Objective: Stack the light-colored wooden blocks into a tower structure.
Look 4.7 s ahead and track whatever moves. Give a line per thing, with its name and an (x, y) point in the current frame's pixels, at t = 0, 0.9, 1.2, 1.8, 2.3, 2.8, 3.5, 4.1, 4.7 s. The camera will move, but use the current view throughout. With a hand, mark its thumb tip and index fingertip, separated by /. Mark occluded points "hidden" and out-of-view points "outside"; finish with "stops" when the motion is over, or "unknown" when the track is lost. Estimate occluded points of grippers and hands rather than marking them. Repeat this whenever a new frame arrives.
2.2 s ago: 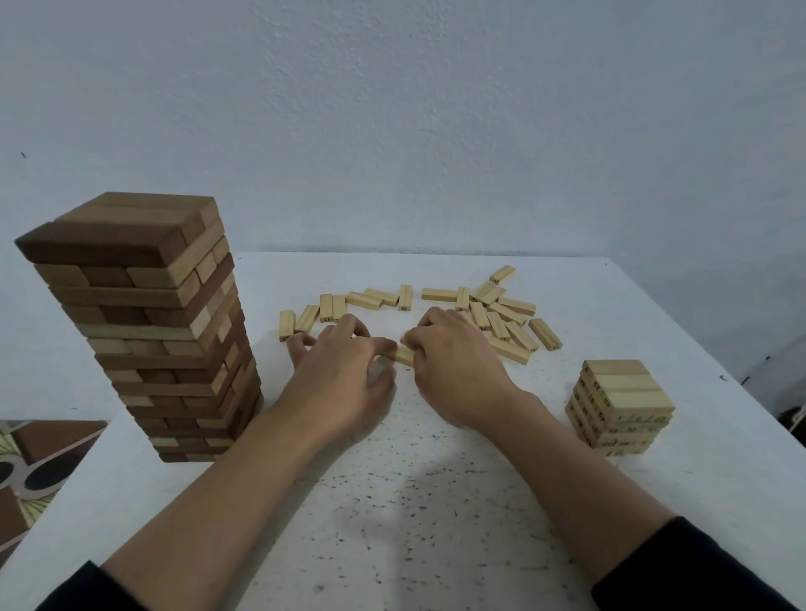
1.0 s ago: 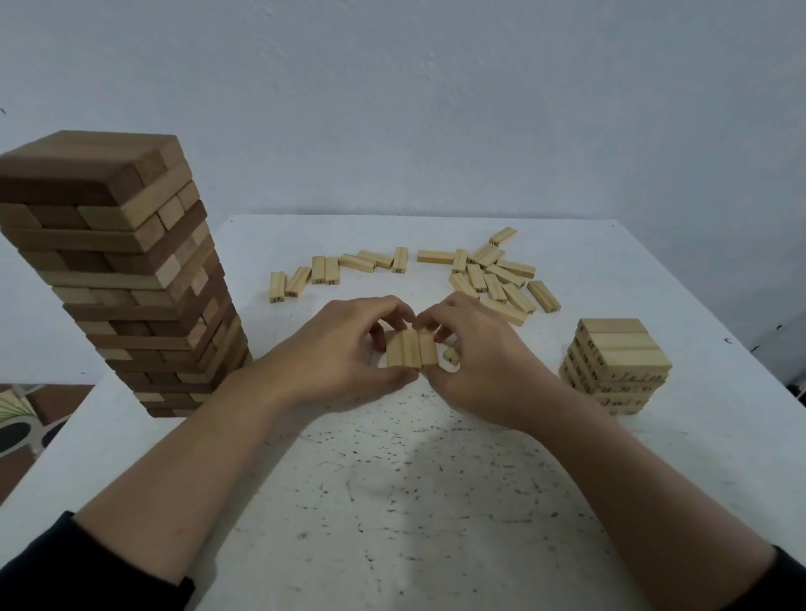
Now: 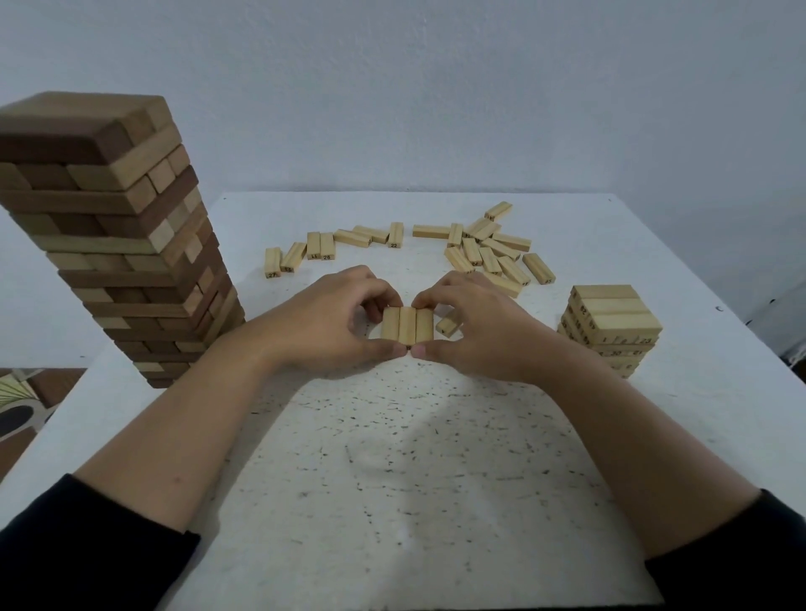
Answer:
row of three light wooden blocks: (407, 325) (408, 326) (407, 304) (448, 249) (588, 268) (621, 292) (619, 297) stops
left hand: (412, 346)/(407, 312) (412, 357)/(408, 313) (419, 341)/(409, 289) (458, 291)/(448, 224) (625, 296)/(585, 247) (678, 317)/(616, 272) (672, 325)/(620, 276) (654, 347)/(606, 279) (523, 263)/(520, 249)
right hand: (407, 346)/(410, 302) (407, 350)/(407, 312) (411, 328)/(408, 285) (452, 280)/(449, 225) (610, 296)/(580, 251) (653, 318)/(610, 278) (651, 326)/(608, 279) (659, 333)/(613, 279) (627, 239)/(604, 233)

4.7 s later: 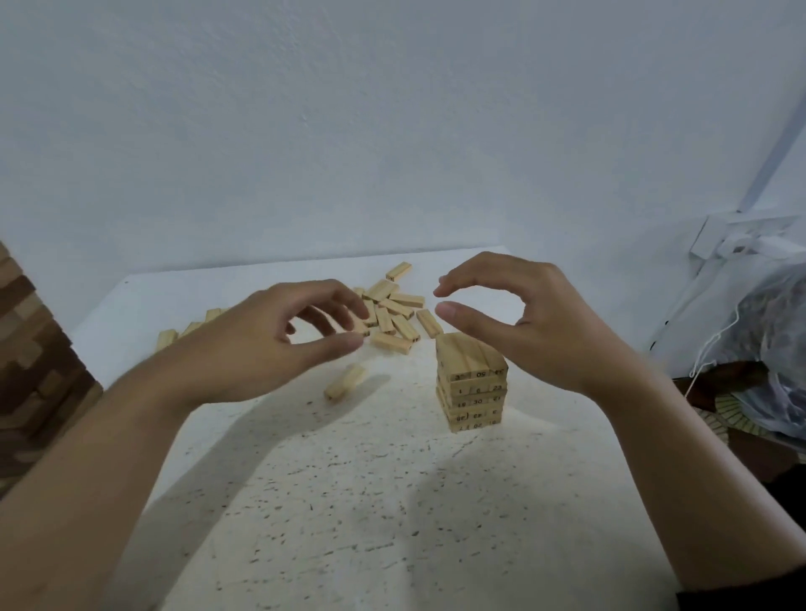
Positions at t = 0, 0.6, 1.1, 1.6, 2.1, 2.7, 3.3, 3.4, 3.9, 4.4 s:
row of three light wooden blocks: (174, 335) (174, 335) (172, 336) (197, 334) (237, 389) (268, 428) (286, 424) (286, 425) (285, 426) (288, 434)
left hand: (363, 334)/(370, 319) (294, 409)/(307, 392) (213, 363)/(194, 326) (224, 367)/(197, 337) (222, 421)/(239, 429) (272, 463)/(261, 396) (267, 451)/(267, 384) (265, 453)/(269, 384) (266, 456)/(268, 390) (266, 468)/(276, 406)
right hand: (445, 305)/(438, 298) (337, 350)/(318, 341) (278, 335)/(272, 328) (284, 353)/(274, 349) (279, 392)/(264, 385) (290, 422)/(267, 402) (311, 416)/(277, 394) (308, 418)/(276, 394) (290, 460)/(283, 397) (285, 463)/(281, 412)

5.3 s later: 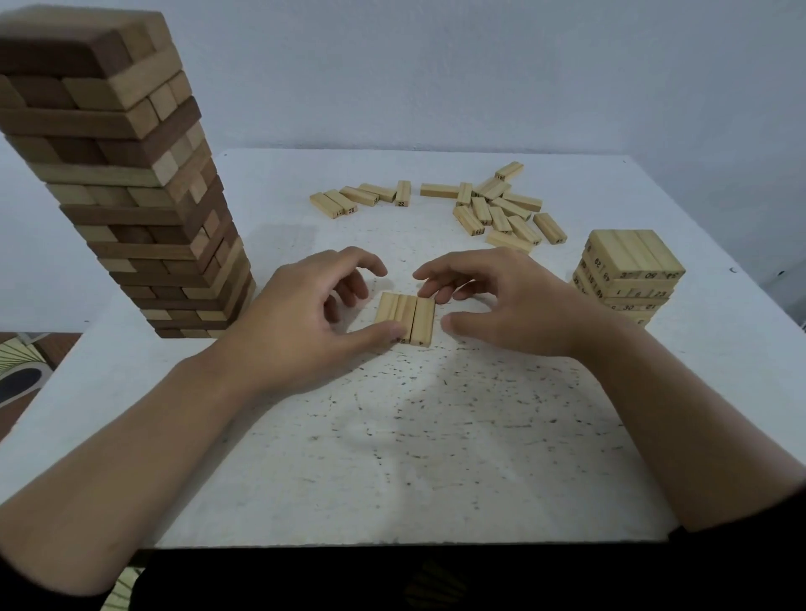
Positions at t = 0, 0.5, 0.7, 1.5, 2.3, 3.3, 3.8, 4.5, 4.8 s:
left hand: (410, 325)/(390, 275) (425, 355)/(412, 278) (416, 343)/(417, 268) (396, 327)/(382, 270) (393, 319)/(380, 268) (392, 321)/(380, 270) (394, 319)/(383, 268) (406, 333)/(400, 274) (400, 334)/(397, 274)
right hand: (441, 318)/(415, 276) (413, 339)/(407, 274) (401, 337)/(406, 274) (430, 329)/(440, 278) (428, 320)/(439, 272) (425, 320)/(434, 274) (425, 320)/(433, 273) (425, 310)/(423, 285) (428, 311)/(424, 285)

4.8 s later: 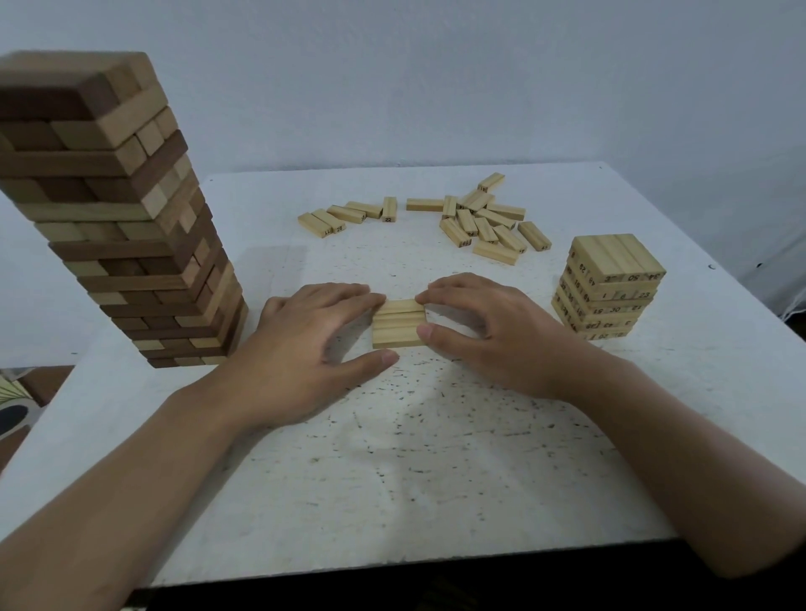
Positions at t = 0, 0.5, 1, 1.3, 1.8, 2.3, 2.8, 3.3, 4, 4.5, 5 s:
row of three light wooden blocks: (399, 322) (399, 323) (399, 322) (400, 322) (399, 323) (399, 324) (401, 323) (402, 324) (400, 306) (441, 243) (598, 214)
left hand: (395, 350)/(388, 290) (395, 349)/(388, 288) (389, 340)/(389, 295) (388, 339)/(389, 296) (389, 340)/(388, 296) (388, 344)/(389, 304) (389, 343)/(389, 305) (389, 344)/(388, 311) (389, 326)/(386, 292) (427, 260)/(421, 223) (609, 230)/(578, 191)
right hand: (421, 325)/(415, 299) (423, 326)/(415, 297) (423, 328)/(415, 299) (414, 348)/(414, 285) (417, 342)/(410, 301) (417, 340)/(407, 302) (420, 339)/(408, 302) (420, 340)/(406, 302) (421, 323)/(418, 305) (469, 258)/(455, 225) (639, 231)/(605, 191)

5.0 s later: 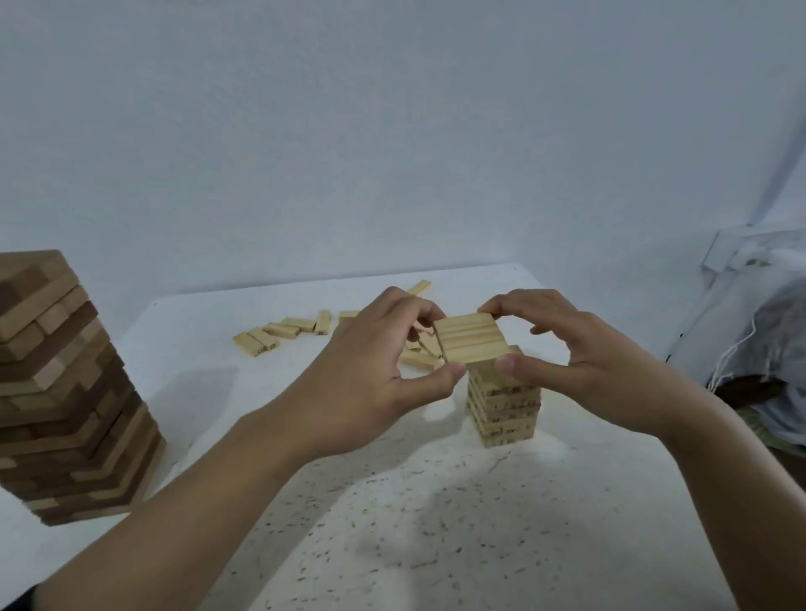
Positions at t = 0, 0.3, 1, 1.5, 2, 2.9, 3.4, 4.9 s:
row of three light wooden blocks: (471, 340) (505, 347) (508, 361) stops
left hand: (465, 365)/(453, 322) (507, 368)/(483, 332) (514, 380)/(490, 345) (512, 383)/(488, 343) (515, 383)/(491, 341) (498, 353)/(486, 328) (367, 341)/(373, 329) (295, 363)/(273, 335)
right hand: (500, 358)/(475, 320) (532, 365)/(509, 326) (535, 375)/(510, 339) (537, 377)/(509, 338) (538, 380)/(512, 333) (554, 338)/(520, 319) (503, 317)/(477, 318) (309, 358)/(288, 347)

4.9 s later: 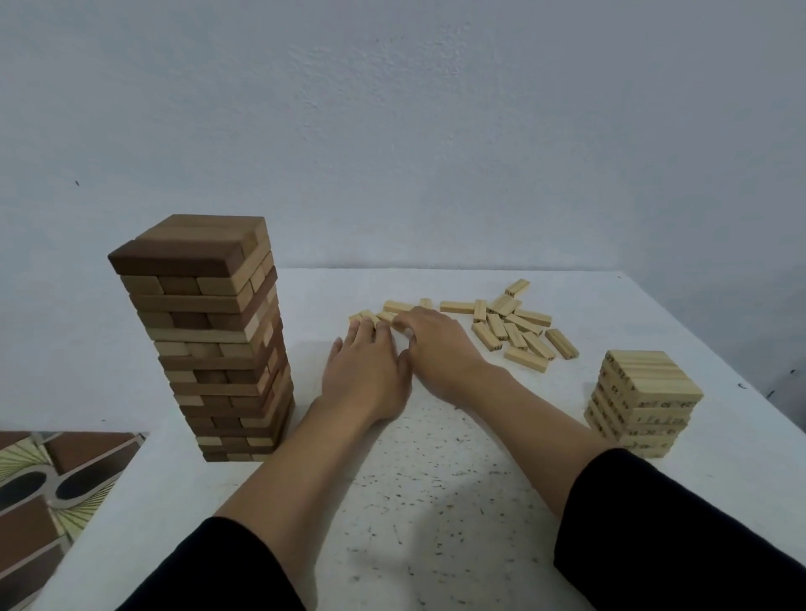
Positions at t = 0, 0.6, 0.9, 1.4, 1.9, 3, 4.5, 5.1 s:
row of three light wooden blocks: (370, 317) (411, 378) (425, 421) (432, 427) (436, 425) (439, 439) (584, 364) (701, 358)
left hand: (405, 346)/(381, 318) (430, 418)/(427, 376) (437, 461)/(444, 411) (418, 453)/(441, 428) (433, 441)/(428, 372) (445, 469)/(435, 415) (596, 407)/(566, 335) (735, 385)/(668, 338)
right hand: (418, 344)/(395, 330) (462, 386)/(427, 383) (467, 431)/(438, 428) (450, 438)/(434, 383) (448, 454)/(442, 388) (449, 463)/(436, 410) (590, 402)/(565, 341) (707, 384)/(664, 342)

